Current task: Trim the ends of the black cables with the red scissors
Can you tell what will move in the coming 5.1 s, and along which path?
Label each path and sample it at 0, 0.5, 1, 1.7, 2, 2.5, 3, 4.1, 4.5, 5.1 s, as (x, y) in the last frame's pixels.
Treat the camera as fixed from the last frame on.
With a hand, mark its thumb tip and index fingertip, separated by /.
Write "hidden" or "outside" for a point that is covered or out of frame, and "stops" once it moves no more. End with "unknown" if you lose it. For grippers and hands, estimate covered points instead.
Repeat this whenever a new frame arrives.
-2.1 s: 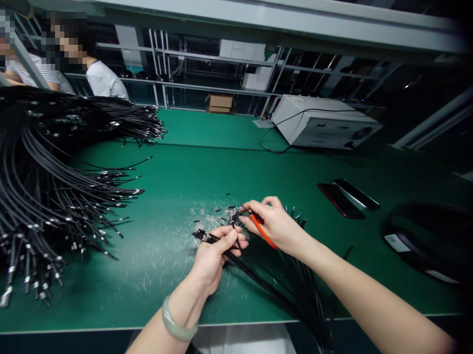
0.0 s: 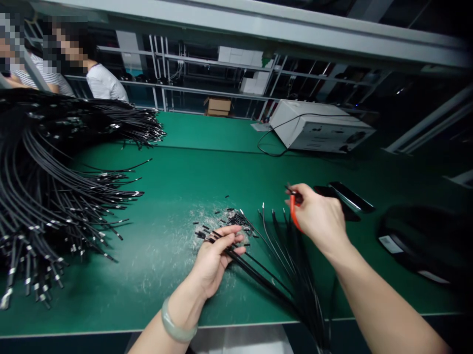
red-handled scissors: (294, 207) (243, 227) (244, 225) (250, 222) (242, 235) (254, 227) (250, 227) (249, 233) (248, 227) (253, 226)
left hand: (235, 233)/(237, 228) (236, 233)/(228, 234) (231, 228)/(231, 230) (234, 231)/(231, 229) (230, 229)/(228, 229) (231, 230)/(229, 232) (233, 231)/(231, 233) stops
right hand: (288, 202)/(287, 197) (229, 215)/(230, 209) (227, 217)/(228, 213) (229, 215)/(233, 206) (230, 222)/(230, 213) (243, 227)/(241, 220) (242, 224)/(242, 223) (246, 219)/(248, 226) (229, 221)/(230, 227) (232, 220)/(233, 225)

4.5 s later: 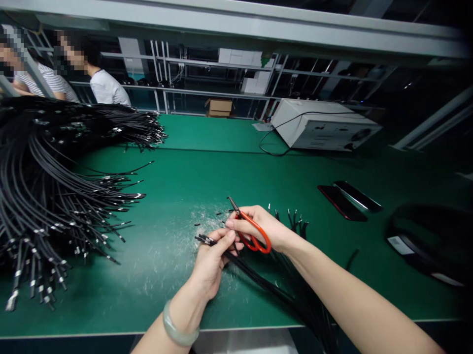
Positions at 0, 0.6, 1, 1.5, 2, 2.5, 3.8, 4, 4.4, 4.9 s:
red-handled scissors: (250, 228) (255, 228) (250, 232) (256, 235) (253, 232) (251, 232) (309, 214) (300, 210) (240, 223) (244, 220)
left hand: (236, 233)/(235, 231) (236, 233)/(235, 232) (234, 232)/(231, 230) (233, 231)/(233, 230) (235, 233)/(236, 231) (235, 233)/(234, 232) (230, 230)/(230, 223) (233, 231)/(231, 220) (241, 237)/(238, 232) (238, 234)/(236, 238)
right hand: (230, 222)/(232, 228) (234, 222)/(235, 226) (232, 222)/(236, 232) (246, 226)/(249, 223) (252, 217)/(253, 223) (252, 217)/(252, 223) (304, 204)/(309, 212) (291, 200)/(297, 201) (222, 211)/(230, 221) (230, 210)/(232, 216)

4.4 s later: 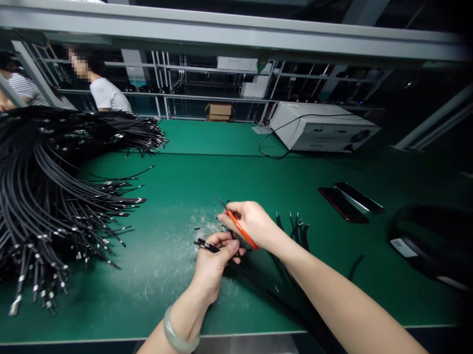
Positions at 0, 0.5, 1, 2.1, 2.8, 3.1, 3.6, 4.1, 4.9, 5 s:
red-handled scissors: (239, 226) (243, 222) (248, 232) (253, 241) (251, 240) (254, 232) (249, 230) (253, 234) (251, 245) (251, 243)
left hand: (240, 240)/(237, 235) (237, 237)/(235, 241) (235, 236)/(235, 241) (236, 237)/(234, 239) (236, 236)/(234, 238) (239, 240)/(234, 236) (238, 239)/(225, 233) (237, 239)/(226, 234) (235, 239)/(230, 237) (235, 239)/(230, 237)
right hand: (221, 215)/(228, 224) (228, 213)/(231, 219) (227, 224)/(233, 233) (250, 228)/(251, 232) (252, 225)/(253, 231) (233, 226)/(235, 228) (229, 224)/(227, 224) (232, 225)/(236, 232) (243, 233)/(246, 232) (245, 229)/(247, 231)

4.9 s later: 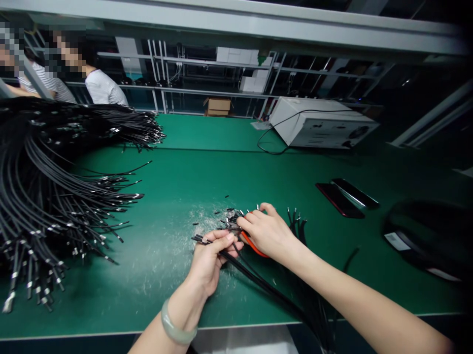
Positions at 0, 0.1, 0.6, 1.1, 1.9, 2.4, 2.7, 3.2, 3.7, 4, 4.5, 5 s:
red-handled scissors: (250, 240) (250, 238) (251, 234) (251, 236) (253, 231) (254, 231) (255, 231) (255, 235) (252, 229) (261, 231) (285, 222) (234, 227)
left hand: (234, 235)/(229, 232) (233, 235)/(228, 232) (235, 235)/(228, 232) (236, 235)/(227, 232) (236, 233)/(237, 234) (238, 237)/(232, 241) (238, 236)/(232, 239) (237, 233)/(240, 234) (237, 234)/(240, 235) (238, 235)/(240, 237) (233, 231)/(232, 223) (233, 229)/(231, 238)
right hand: (242, 228)/(244, 227) (244, 224)/(246, 226) (249, 220)/(251, 224) (246, 223)/(249, 225) (231, 223)/(230, 226) (231, 227)/(232, 231) (235, 227)/(235, 231) (245, 224)/(246, 222) (250, 216)/(248, 220) (240, 222)/(243, 226) (281, 211)/(288, 208) (227, 222)/(219, 211)

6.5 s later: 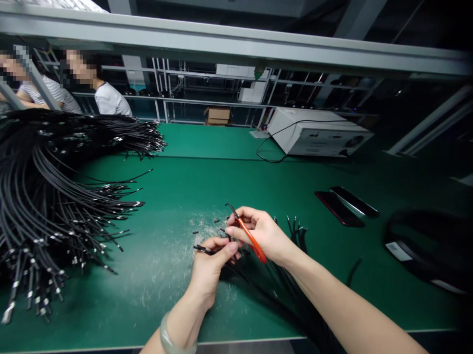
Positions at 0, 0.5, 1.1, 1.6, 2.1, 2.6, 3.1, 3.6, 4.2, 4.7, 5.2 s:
red-handled scissors: (248, 236) (255, 238) (256, 239) (261, 243) (250, 247) (251, 249) (253, 246) (256, 238) (256, 237) (260, 238) (259, 254)
left hand: (236, 243)/(233, 243) (236, 241)/(236, 242) (232, 240)/(233, 245) (231, 240)/(232, 245) (233, 241)/(235, 245) (234, 243)/(234, 245) (235, 242)/(233, 244) (234, 242)/(234, 241) (236, 244)/(238, 244) (238, 246)/(243, 245) (239, 244)/(236, 250)
right hand: (229, 230)/(232, 224) (233, 229)/(235, 224) (238, 233)/(239, 226) (240, 235)/(243, 232) (238, 244)/(247, 240) (240, 240)/(246, 239) (241, 237)/(249, 238) (231, 228)/(236, 237) (232, 232)/(233, 239) (238, 233)/(239, 241) (250, 240)/(256, 243)

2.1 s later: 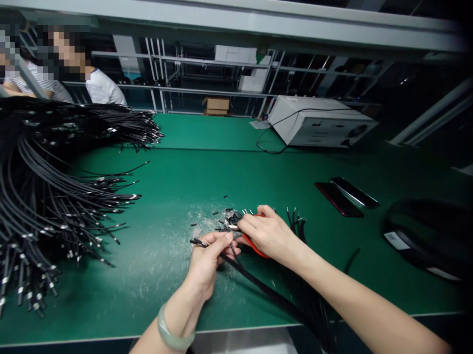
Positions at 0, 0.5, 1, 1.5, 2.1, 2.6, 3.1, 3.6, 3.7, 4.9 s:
red-handled scissors: (249, 239) (250, 240) (252, 238) (255, 230) (255, 229) (259, 229) (258, 246) (253, 245) (253, 243) (250, 243)
right hand: (236, 236)/(246, 232) (238, 232)/(245, 231) (239, 228)/(248, 230) (230, 220)/(234, 229) (230, 224)/(232, 231) (237, 225)/(238, 233) (249, 232)/(255, 234) (255, 231)/(253, 235) (256, 231)/(255, 237) (249, 228)/(250, 234)

